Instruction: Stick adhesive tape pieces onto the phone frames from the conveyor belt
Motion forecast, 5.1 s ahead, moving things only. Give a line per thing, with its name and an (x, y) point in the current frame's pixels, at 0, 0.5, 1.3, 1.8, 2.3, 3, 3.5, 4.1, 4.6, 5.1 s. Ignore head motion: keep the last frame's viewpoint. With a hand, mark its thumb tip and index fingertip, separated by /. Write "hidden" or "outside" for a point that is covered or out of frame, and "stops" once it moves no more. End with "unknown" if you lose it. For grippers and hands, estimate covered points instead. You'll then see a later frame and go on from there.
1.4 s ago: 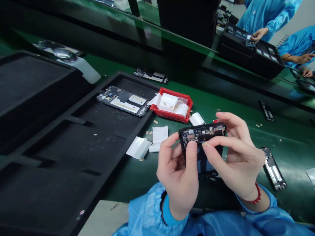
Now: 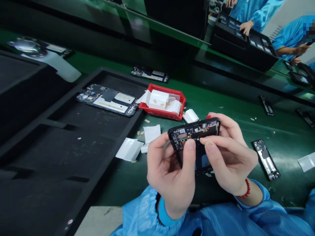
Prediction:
black phone frame: (196, 146) (197, 143) (176, 153) (202, 160) (201, 154) (204, 147) (203, 153) (199, 158) (199, 166) (202, 166)
white tape backing sheet: (212, 170) (212, 170) (209, 175) (220, 164) (215, 162) (219, 162) (219, 163) (214, 160) (215, 163) (215, 163)
left hand: (192, 137)/(175, 135) (196, 137)/(182, 118) (174, 148)/(179, 147) (209, 157)/(208, 157) (207, 152)/(205, 152) (209, 153)/(209, 151) (207, 153)/(208, 154) (204, 151)/(204, 152) (197, 157)/(203, 140) (198, 157)/(201, 134)
right hand: (205, 144)/(200, 148) (202, 123)/(205, 122) (212, 179)/(208, 161) (218, 155)/(217, 157) (215, 159)/(212, 152) (217, 153)/(215, 156) (216, 153)/(214, 152) (219, 157)/(218, 159) (207, 139)/(203, 137) (204, 138)/(206, 145)

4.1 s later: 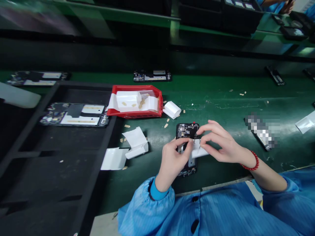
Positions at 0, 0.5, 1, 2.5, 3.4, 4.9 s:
black phone frame: (187, 149) (181, 160) (182, 160) (173, 145) (164, 142) (228, 69)
left hand: (191, 141)/(192, 142) (179, 150)/(182, 131) (180, 150)/(178, 126) (174, 151)/(186, 120) (162, 150)/(176, 128) (155, 122)/(163, 114)
right hand: (202, 144)/(202, 147) (179, 130)/(175, 129) (175, 130)/(180, 137) (181, 156)/(191, 167) (170, 159)/(164, 165) (219, 69)/(223, 66)

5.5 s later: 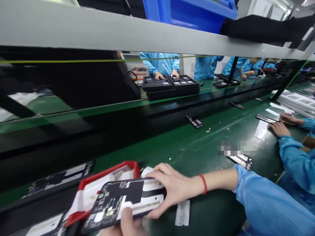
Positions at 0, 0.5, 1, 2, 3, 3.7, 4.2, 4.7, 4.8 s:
black phone frame: (126, 201) (140, 188) (130, 198) outside hidden hidden hidden hidden hidden
right hand: (145, 219)/(142, 174) (120, 212)/(130, 197) (123, 216)/(128, 213) (133, 206)/(129, 211) (110, 183)/(108, 189) (126, 233)/outside outside (123, 232)/outside (123, 232)/outside

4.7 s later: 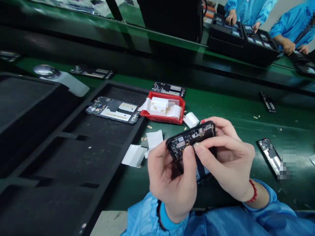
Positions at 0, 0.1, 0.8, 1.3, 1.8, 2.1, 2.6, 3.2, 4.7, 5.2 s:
black phone frame: (193, 151) (193, 150) (196, 150) (171, 159) (198, 165) (199, 166) (199, 165) (201, 175) (208, 161) (206, 160)
left hand: (187, 144)/(177, 140) (187, 144)/(177, 140) (187, 144)/(180, 138) (165, 144)/(147, 129) (202, 159)/(202, 155) (202, 157)/(203, 156) (201, 157)/(203, 157) (195, 161)/(204, 146) (211, 172)/(212, 141) unknown
right hand: (194, 147)/(195, 152) (195, 148)/(195, 151) (197, 142)/(205, 143) (212, 146)/(204, 139) (210, 154)/(209, 156) (216, 154)/(209, 157) (220, 153)/(213, 159) (203, 145)/(199, 143) (215, 171)/(227, 184) (213, 172)/(224, 188)

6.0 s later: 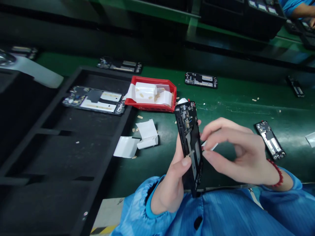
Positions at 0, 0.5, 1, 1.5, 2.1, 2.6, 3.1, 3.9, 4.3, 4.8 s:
black phone frame: (190, 144) (187, 143) (193, 139) (203, 117) (273, 73) stops
black phone frame: (201, 80) (201, 80) (201, 80) (201, 80) (213, 81) (175, 113) (178, 116) (170, 138) (148, 147) hidden
left hand: (188, 147)/(199, 120) (184, 157)/(194, 126) (191, 154)/(194, 125) (175, 126)/(178, 112) (185, 121)/(184, 117) (169, 120)/(166, 119) (173, 128)/(154, 124) (163, 132)/(172, 127) (138, 131)/(139, 126) (140, 129)/(134, 116)
right hand: (200, 153)/(206, 161) (191, 156)/(190, 163) (190, 152)/(192, 152) (213, 131)/(204, 125) (213, 76)/(214, 72) (170, 139)/(180, 98) (164, 122)/(166, 117) (167, 123)/(168, 125) (167, 87)/(172, 98) (156, 87)/(144, 83)

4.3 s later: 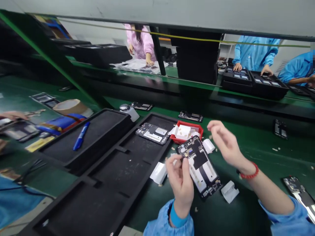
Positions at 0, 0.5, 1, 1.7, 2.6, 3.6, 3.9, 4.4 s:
black phone frame: (199, 167) (201, 175) (198, 162) (201, 157) (205, 155) (205, 156) (238, 124) (262, 126)
left hand: (183, 158)/(182, 156) (189, 157)/(183, 148) (195, 162)/(187, 149) (196, 164)/(186, 153) (201, 158)/(192, 149) (191, 156)/(188, 143) (196, 153)/(185, 137) (197, 150)/(191, 142)
right hand: (207, 134)/(207, 140) (194, 131)/(188, 128) (210, 153)/(213, 155) (205, 162)/(206, 166) (211, 164)/(205, 161) (214, 174)/(213, 146) (237, 127)/(239, 123) (215, 118)/(216, 115)

